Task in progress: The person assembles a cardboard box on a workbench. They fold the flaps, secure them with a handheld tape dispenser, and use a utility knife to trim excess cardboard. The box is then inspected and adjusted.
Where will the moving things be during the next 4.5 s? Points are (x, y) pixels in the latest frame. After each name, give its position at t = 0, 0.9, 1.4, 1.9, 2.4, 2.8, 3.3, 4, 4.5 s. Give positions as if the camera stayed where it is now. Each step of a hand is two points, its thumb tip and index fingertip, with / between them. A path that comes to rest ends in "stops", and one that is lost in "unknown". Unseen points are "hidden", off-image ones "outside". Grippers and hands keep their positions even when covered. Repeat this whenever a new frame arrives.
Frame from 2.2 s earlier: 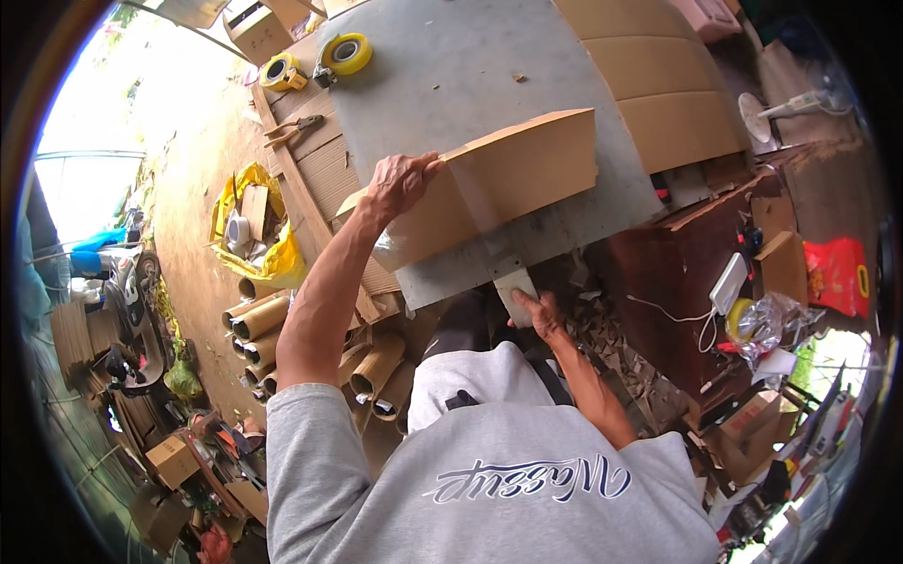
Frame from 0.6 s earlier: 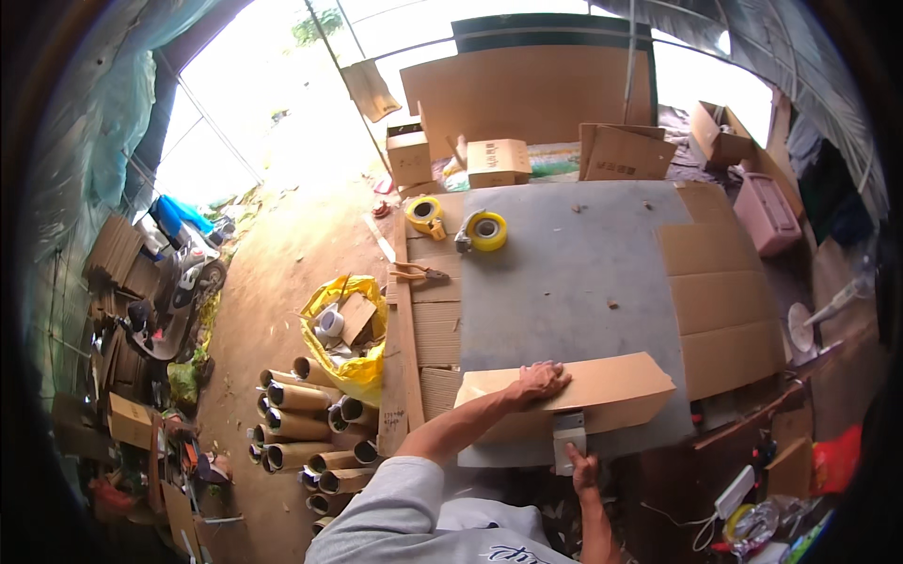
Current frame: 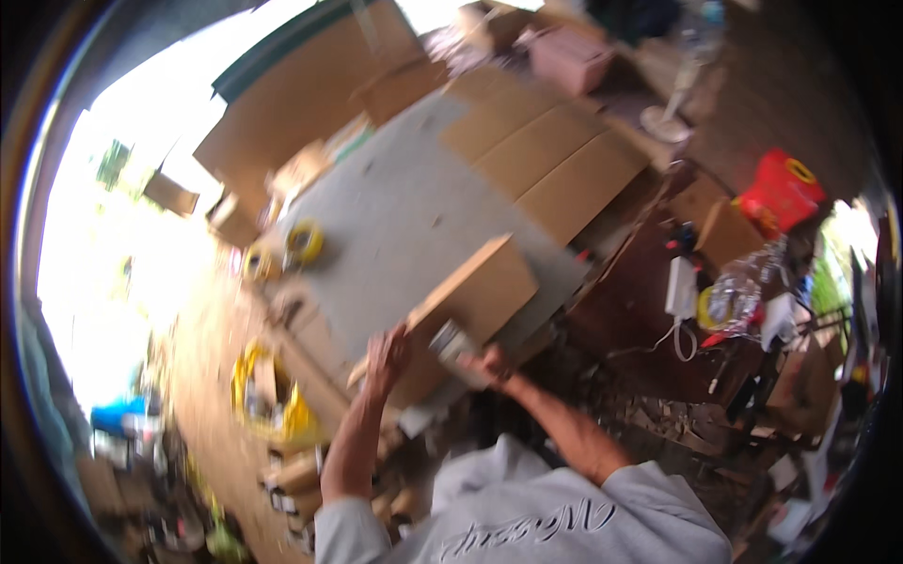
triangular cardboard box: (449, 317) (444, 323) (449, 319) (437, 307) (423, 282) (441, 306) (439, 303) (442, 304) (445, 298)
white handheld tape dispenser: (460, 352) (496, 391) (499, 388) (478, 366) (439, 327) (444, 328) (476, 364) (470, 354) (465, 359)
left hand: (410, 334)/(406, 334) (407, 319)/(407, 320) (402, 314)/(403, 317) (383, 288)/(377, 310) (367, 264)/(364, 287) (404, 295)/(398, 293) (410, 315)/(414, 295) (435, 337)/(452, 313) (442, 334)/(457, 316)
right hand: (460, 361)/(468, 366) (504, 394)/(504, 406) (504, 391)/(506, 400) (483, 372)/(484, 381) (446, 335)/(445, 341) (451, 337)/(449, 344) (478, 367)/(478, 372) (468, 350)/(473, 364) (456, 342)/(463, 354)

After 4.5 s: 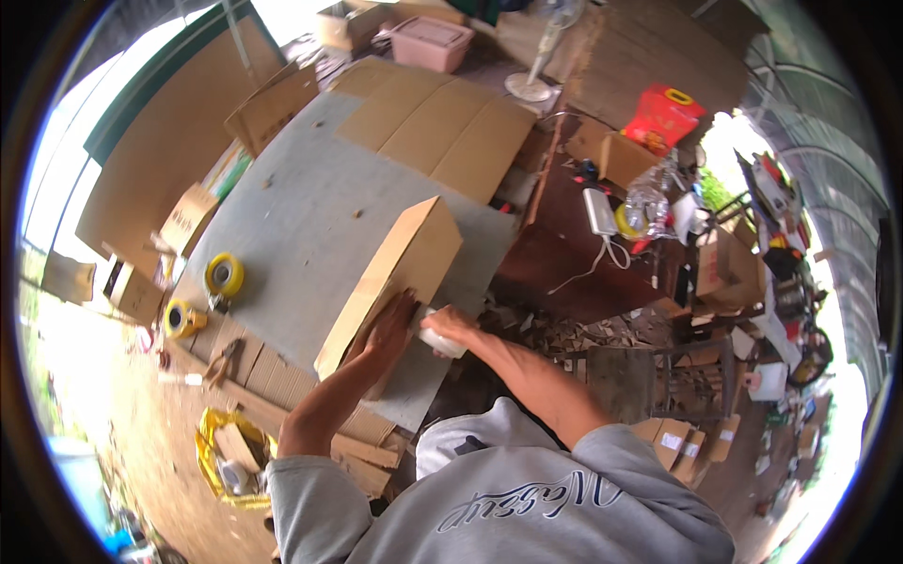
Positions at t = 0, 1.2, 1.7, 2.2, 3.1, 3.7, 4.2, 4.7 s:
triangular cardboard box: (395, 285) (407, 273) (404, 283) (405, 278) (389, 300) (387, 302) (389, 299) (381, 313)
white handheld tape dispenser: (440, 334) (573, 196) stops
red and black utility knife: (502, 206) (511, 205) (494, 254) (491, 258) (445, 244) (446, 244) (447, 241) (440, 258)
left hand: (404, 322)/(412, 299) (408, 274)/(390, 252) (401, 301)/(386, 275) (401, 299)/(387, 272) (415, 277)/(396, 269) (415, 275)/(396, 268) (412, 276)/(396, 270) (403, 294)/(390, 284)
right hand: (424, 322)/(432, 333) (512, 213)/(515, 199) (499, 264)/(503, 261) (496, 254)/(488, 265) (448, 249)/(456, 248) (449, 251)/(459, 248) (451, 246)/(460, 242) (443, 264)/(452, 261)

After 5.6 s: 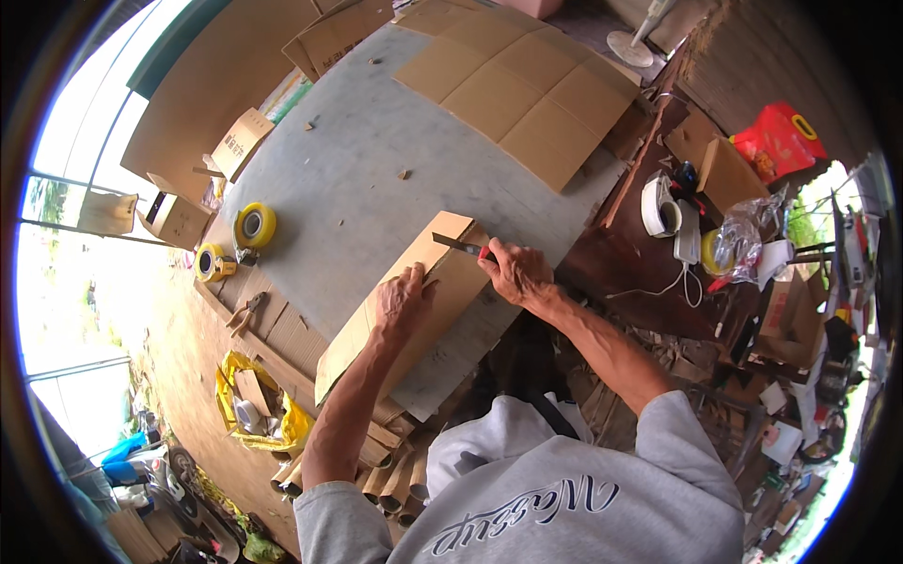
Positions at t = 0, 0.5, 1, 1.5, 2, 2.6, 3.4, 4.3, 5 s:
red and black utility knife: (480, 251) (478, 255) (539, 264) (504, 259) (498, 224) (483, 260) (485, 262) (548, 240) (499, 235)
left hand: (435, 286)/(420, 272) (434, 287)/(420, 272) (425, 291)/(412, 264) (367, 407)/(366, 410) (328, 386)/(312, 393) (403, 334)/(389, 314) (403, 333)/(391, 314) (399, 345)/(379, 319) (315, 373)/(307, 366)
right hand: (482, 262)/(497, 255) (486, 260)/(500, 254) (522, 264)/(529, 268) (490, 259)/(494, 264) (493, 232)/(503, 235) (485, 272)/(499, 270) (487, 269)/(500, 268) (545, 249)/(557, 243) (489, 239)/(500, 239)

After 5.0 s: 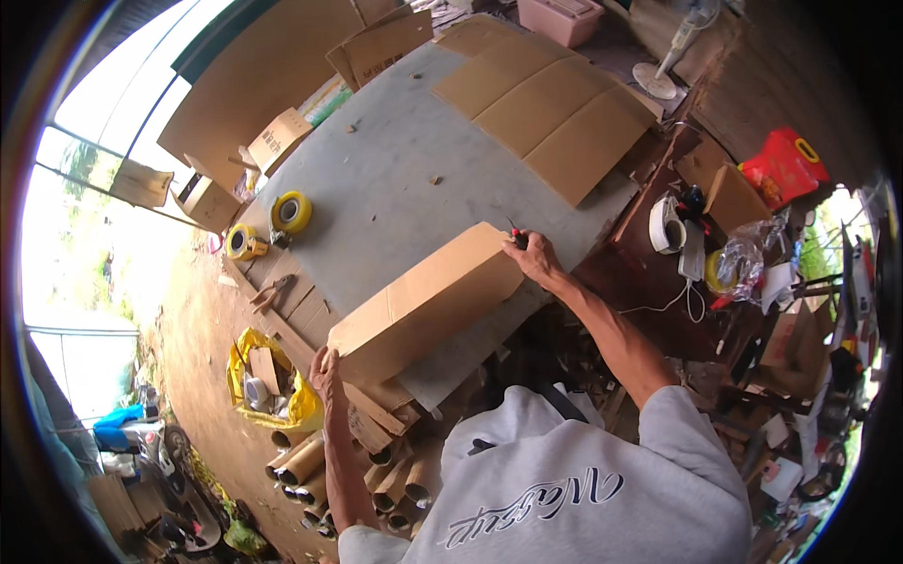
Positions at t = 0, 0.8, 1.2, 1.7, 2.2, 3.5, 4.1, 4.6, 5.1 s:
triangular cardboard box: (426, 300) (425, 300) (425, 299) (433, 296) (432, 293) (422, 323) (400, 299) (406, 312) (408, 302)
red and black utility knife: (516, 237) (500, 262) (497, 260) (554, 260) (541, 231) hidden (528, 287) stops
left hand: (333, 350)/(326, 345) (407, 314)/(395, 297) (406, 315)/(395, 297) (402, 318)/(394, 300) (400, 320)/(391, 301) (365, 299)/(355, 229) (326, 290)/(331, 237) (335, 306)/(335, 247) (337, 297)/(338, 233)
right hand: (507, 239)/(517, 242) (502, 271)/(512, 272) (500, 269)/(511, 271) (550, 255)/(556, 256) (543, 240)/(550, 234) (347, 271)/(376, 284) (349, 216)/(360, 256) (369, 262)/(372, 226) (355, 227)/(380, 252)

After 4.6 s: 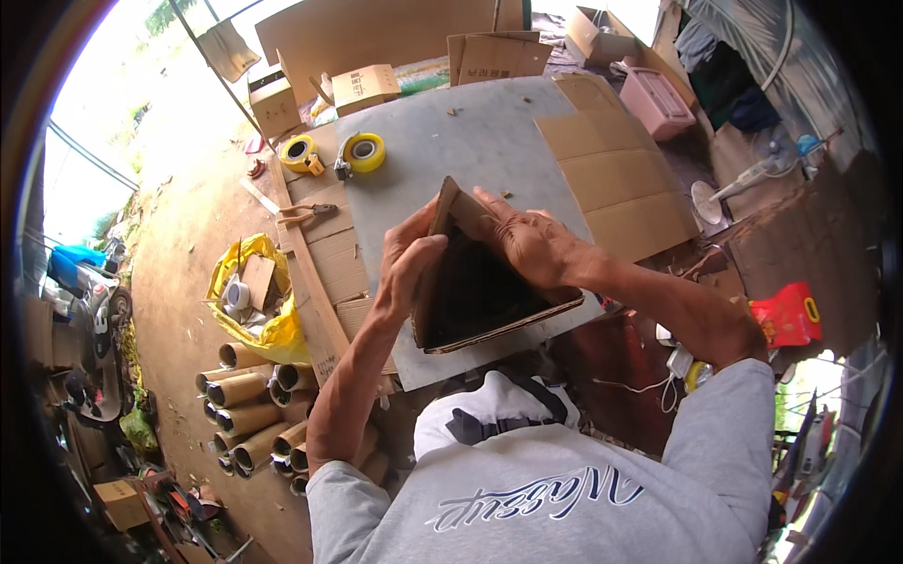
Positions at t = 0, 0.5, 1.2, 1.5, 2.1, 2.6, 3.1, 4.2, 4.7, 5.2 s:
triangular cardboard box: (487, 279) (489, 273) (500, 301) (499, 295) (509, 316) (509, 320) (509, 319) (525, 329) (523, 326) (504, 305)
left hand: (441, 240)/(455, 193) (445, 234)/(462, 184) (453, 221)/(476, 186) (452, 192)/(477, 198) (469, 192)/(503, 218) (485, 191)/(491, 226) (489, 188)/(492, 219) (500, 194)/(502, 237) (504, 203)/(498, 244) (518, 189)/(504, 215)
right hand: (482, 221)/(483, 196) (480, 188)/(474, 221) (476, 194)/(497, 231) (462, 196)/(482, 233) (474, 244)/(464, 242) (478, 254)/(475, 258) (487, 255)/(472, 243) (496, 257)/(483, 255) (553, 323)/(518, 272) (542, 319)/(524, 258)

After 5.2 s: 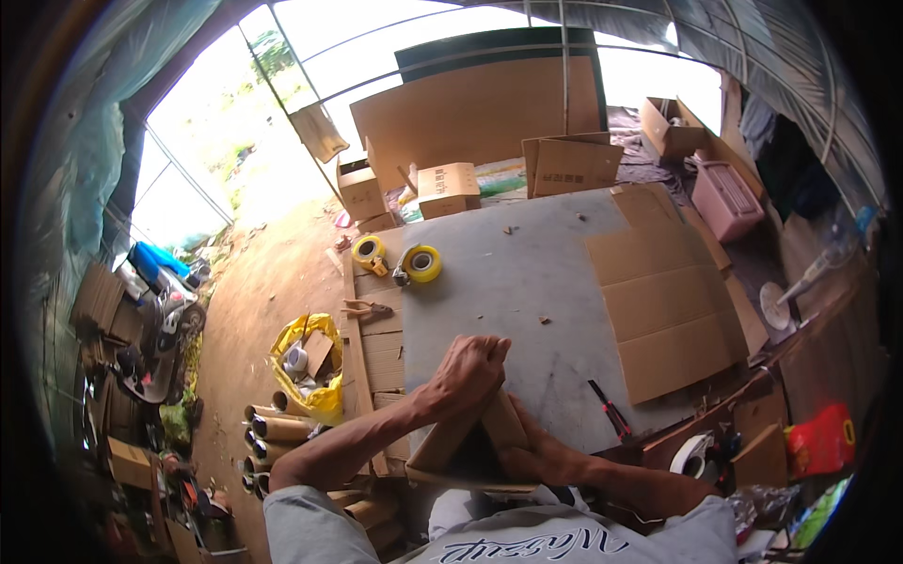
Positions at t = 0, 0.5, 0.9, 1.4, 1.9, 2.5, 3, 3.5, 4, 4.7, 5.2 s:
triangular cardboard box: (473, 437) (472, 429) (458, 421) (455, 429) (459, 405) (482, 412) (472, 410) (472, 413) (473, 409) (469, 401) (489, 403)
red and black utility knife: (614, 415) (614, 415) (614, 415) (614, 415) (614, 415) (604, 402) (554, 352) (510, 353) (509, 362) (601, 398) (598, 406)
left hand: (504, 341)/(492, 361) (523, 335)/(506, 352) (525, 332)/(502, 354) (525, 329)/(527, 325) (470, 344)/(470, 347) (467, 355)/(455, 360) (449, 364)/(461, 341) (457, 361)/(467, 342) (455, 362)/(461, 342) (437, 339)/(431, 323) (482, 346)/(474, 329)
right hand: (502, 456)/(509, 398) (503, 468)/(517, 400) (469, 450)/(505, 395) (483, 386)/(491, 358) (474, 362)/(501, 339) (602, 405)/(611, 400) (537, 353)/(532, 348) (503, 346)/(506, 359) (502, 354)/(506, 367) (591, 401)/(598, 397) (671, 439)/(688, 442)

